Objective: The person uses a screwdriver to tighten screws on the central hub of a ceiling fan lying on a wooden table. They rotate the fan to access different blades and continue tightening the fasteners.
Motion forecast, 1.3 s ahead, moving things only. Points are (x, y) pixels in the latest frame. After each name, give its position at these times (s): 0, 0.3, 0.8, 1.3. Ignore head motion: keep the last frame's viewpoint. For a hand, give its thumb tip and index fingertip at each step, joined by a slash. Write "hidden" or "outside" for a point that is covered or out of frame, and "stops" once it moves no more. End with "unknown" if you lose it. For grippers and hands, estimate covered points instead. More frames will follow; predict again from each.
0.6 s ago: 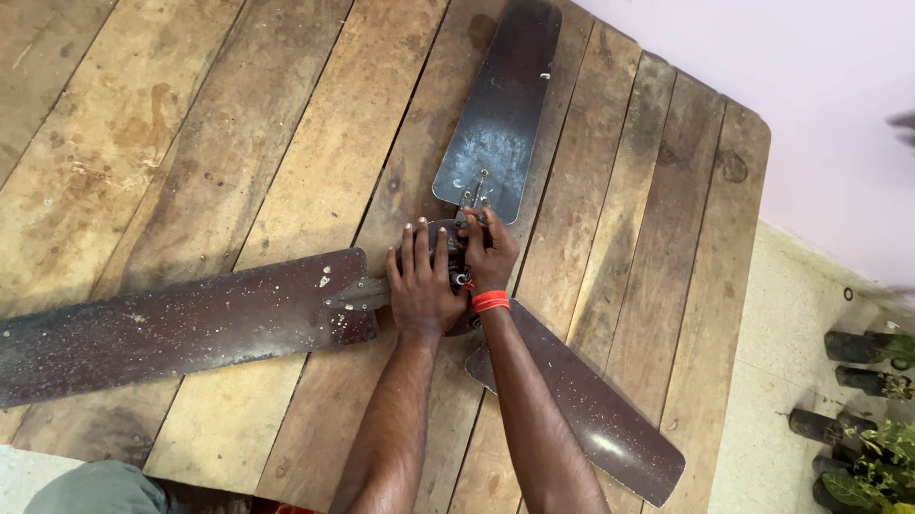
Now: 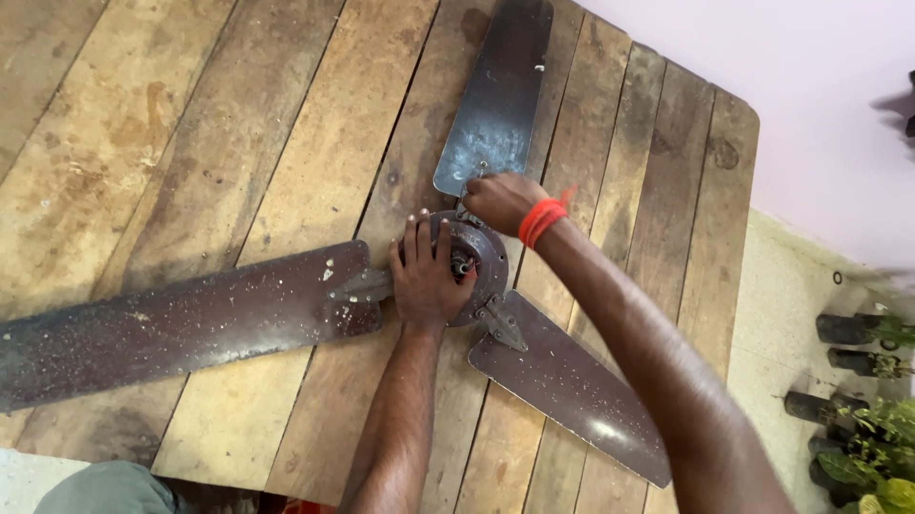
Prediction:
small screwdriver: (466, 201) (471, 204) (462, 203) (503, 229)
right hand: (479, 208)/(480, 209) (484, 216)/(489, 213) (474, 206)/(475, 210) (513, 233)/(500, 223)

